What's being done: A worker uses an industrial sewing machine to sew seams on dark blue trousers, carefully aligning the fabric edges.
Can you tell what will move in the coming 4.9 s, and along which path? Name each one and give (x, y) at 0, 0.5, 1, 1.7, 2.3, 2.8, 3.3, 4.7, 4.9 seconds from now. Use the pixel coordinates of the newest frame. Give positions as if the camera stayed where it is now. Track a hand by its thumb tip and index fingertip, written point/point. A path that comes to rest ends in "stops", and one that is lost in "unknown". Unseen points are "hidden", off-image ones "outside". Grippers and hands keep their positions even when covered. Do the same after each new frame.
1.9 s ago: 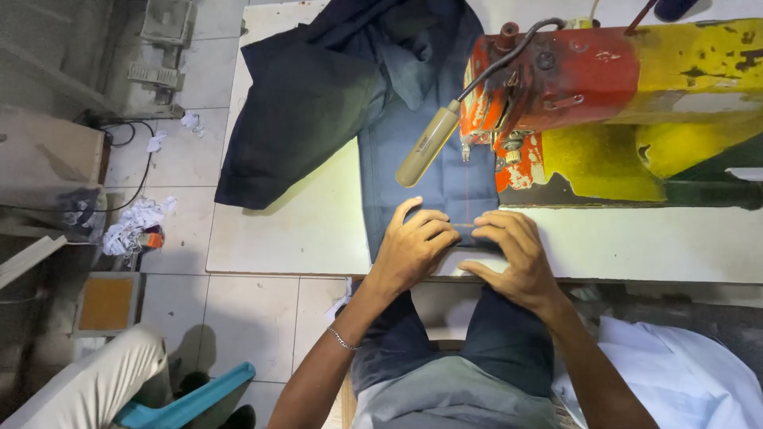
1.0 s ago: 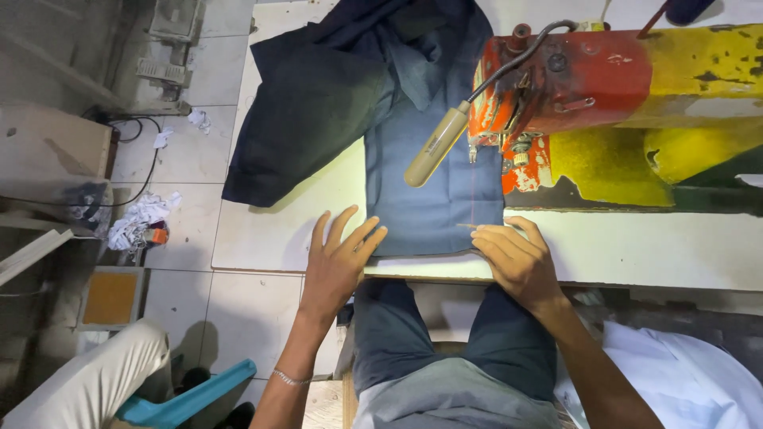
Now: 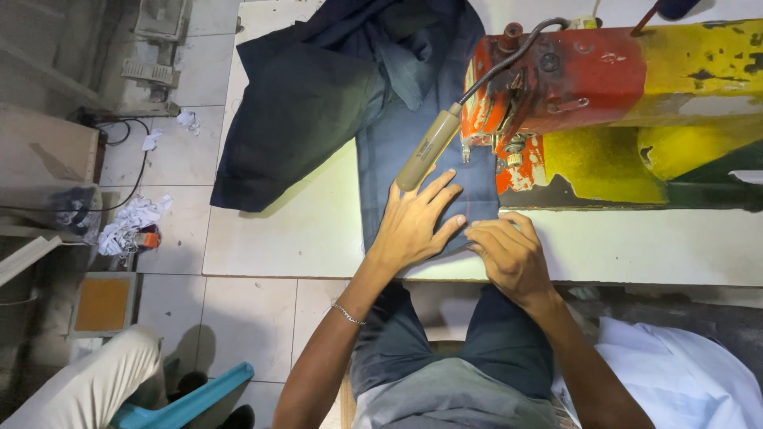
left hand: (462, 218)/(460, 189) (456, 121)/(462, 110) (459, 130)/(452, 129) (457, 121)/(458, 120) (452, 214)/(443, 177) (458, 227)/(449, 182) (457, 224)/(450, 181) stops
right hand: (466, 244)/(468, 238) (461, 249)/(466, 247) (467, 235)/(464, 235) (468, 234)/(468, 235) (467, 246)/(468, 241) (464, 248)/(470, 248) (468, 230)/(471, 216) stops

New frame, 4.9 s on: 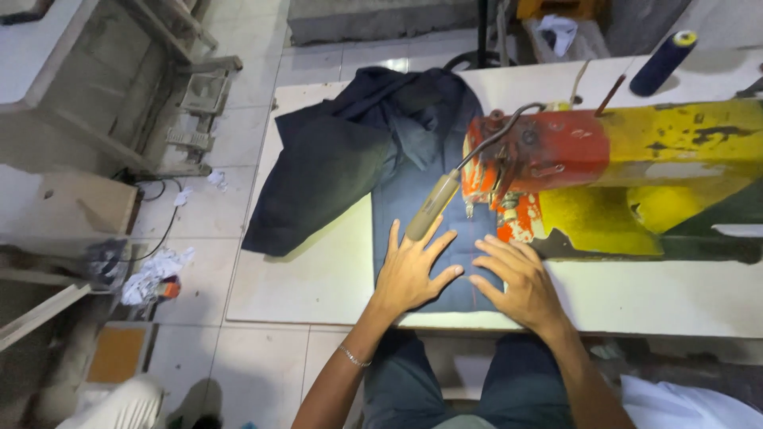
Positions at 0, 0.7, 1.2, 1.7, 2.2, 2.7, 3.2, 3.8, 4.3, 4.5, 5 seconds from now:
left hand: (460, 269)/(455, 233) (459, 272)/(448, 232) (460, 272)/(451, 230) (459, 264)/(451, 226) (462, 310)/(461, 291) (464, 287)/(459, 289) (471, 281)/(463, 251) (470, 282)/(465, 249) (467, 285)/(463, 245) (467, 284)/(463, 244) (469, 272)/(465, 232)
right hand: (473, 279)/(474, 265) (474, 275)/(476, 263) (474, 274)/(476, 262) (474, 270)/(481, 250) (498, 283)/(502, 273) (477, 311)/(479, 306) (465, 327)/(474, 313) (479, 287)/(477, 284) (478, 287)/(479, 270) (479, 286)/(479, 267) (479, 272)/(479, 252)

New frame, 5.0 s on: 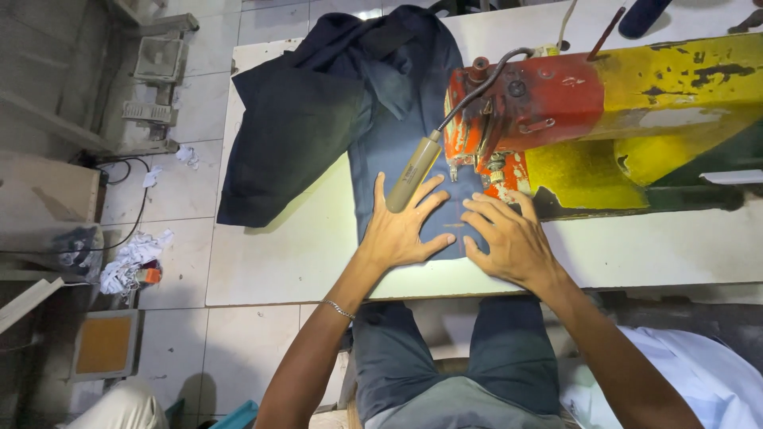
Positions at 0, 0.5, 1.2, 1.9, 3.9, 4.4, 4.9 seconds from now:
dark blue trousers: (367, 114) (366, 98) (362, 94) (365, 89) (360, 77) (359, 76) (347, 79)
left hand: (453, 240)/(447, 198) (451, 212)/(443, 175) (448, 200)/(441, 161) (441, 176)/(444, 146) (429, 143)/(443, 119) (435, 137)/(445, 134) (410, 119)/(413, 119)
right hand: (464, 239)/(463, 218) (465, 217)/(467, 197) (465, 205)/(462, 179) (467, 190)/(463, 182) unknown

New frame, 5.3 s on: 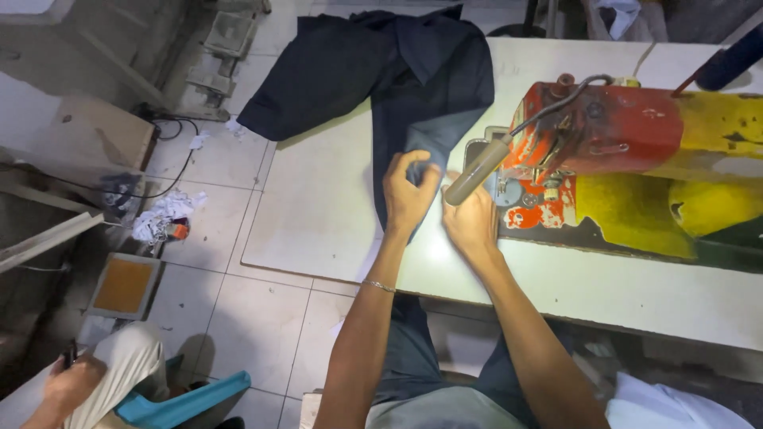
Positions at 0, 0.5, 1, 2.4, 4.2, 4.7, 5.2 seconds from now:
dark blue trousers: (391, 89) (390, 116) (400, 195) (403, 313) (435, 335) (434, 356) (441, 335)
left hand: (428, 164)/(427, 157) (433, 226)/(426, 226) (395, 366)/(402, 348) (379, 196)/(427, 182) (485, 241)/(470, 208) (509, 306)/(508, 265) (512, 293)/(518, 253)
right hand: (449, 188)/(451, 179) (458, 220)/(444, 213) (372, 193)/(384, 154) (514, 337)/(517, 312) (567, 383)/(569, 371) (484, 223)/(484, 210) (519, 191)/(533, 177)

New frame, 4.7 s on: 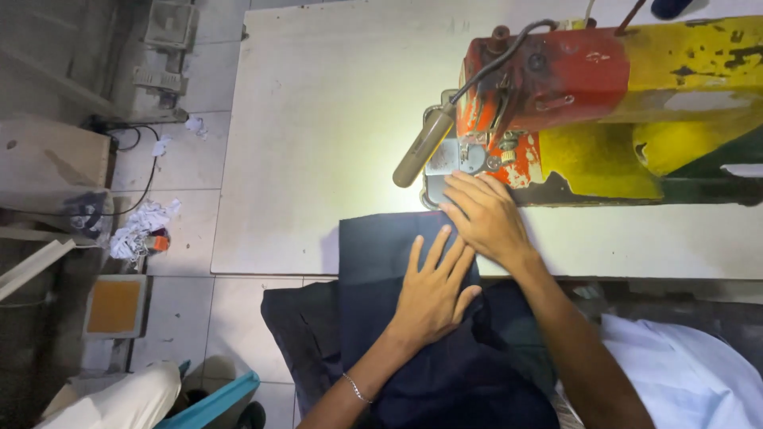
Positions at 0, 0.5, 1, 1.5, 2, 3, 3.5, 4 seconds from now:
dark blue trousers: (411, 346) (415, 324) (420, 324) (422, 318) stops
left hand: (479, 286)/(474, 245) (481, 273)/(483, 231) (478, 271)/(490, 229) (476, 254)/(480, 209) (485, 241)/(489, 194) (485, 238)/(489, 191) (484, 242)/(489, 195) (483, 244)/(489, 195)
right hand: (447, 204)/(446, 191) (480, 165)/(494, 149) (491, 156)/(489, 159) (464, 229)/(475, 184) (463, 226)/(482, 163) (673, 196)/(748, 169) (483, 191)/(492, 164) (489, 185)/(492, 162)

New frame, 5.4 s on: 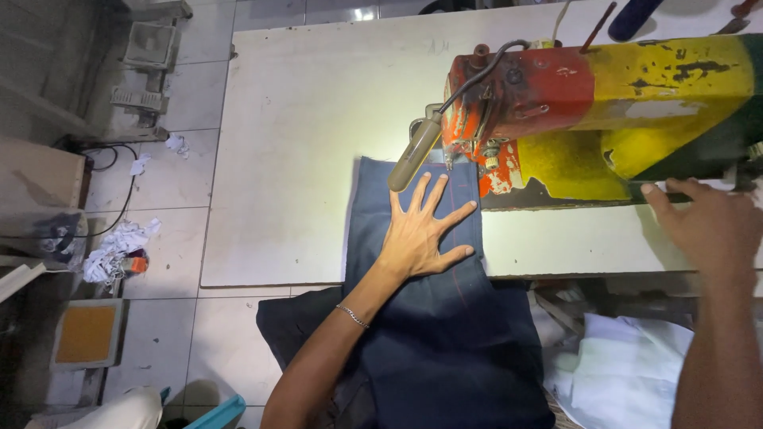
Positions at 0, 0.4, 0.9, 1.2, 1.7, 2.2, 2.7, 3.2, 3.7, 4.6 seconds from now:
left hand: (474, 249)/(475, 203) (474, 250)/(476, 204) (320, 291)/(322, 281) (357, 396)/(358, 372) (335, 367)/(334, 382) (447, 256)/(438, 222) (462, 267)/(451, 219) (462, 255)/(451, 209) (461, 250)/(450, 203) (452, 240)/(441, 201)
right hand: (645, 192)/(677, 184) (545, 227)/(544, 225) (490, 336)/(493, 314) (502, 341)/(473, 322) (483, 383)/(496, 404) (453, 261)/(457, 216) (455, 277)/(464, 230) (454, 271)/(467, 212) (454, 263)/(467, 206) (456, 246)/(466, 190)

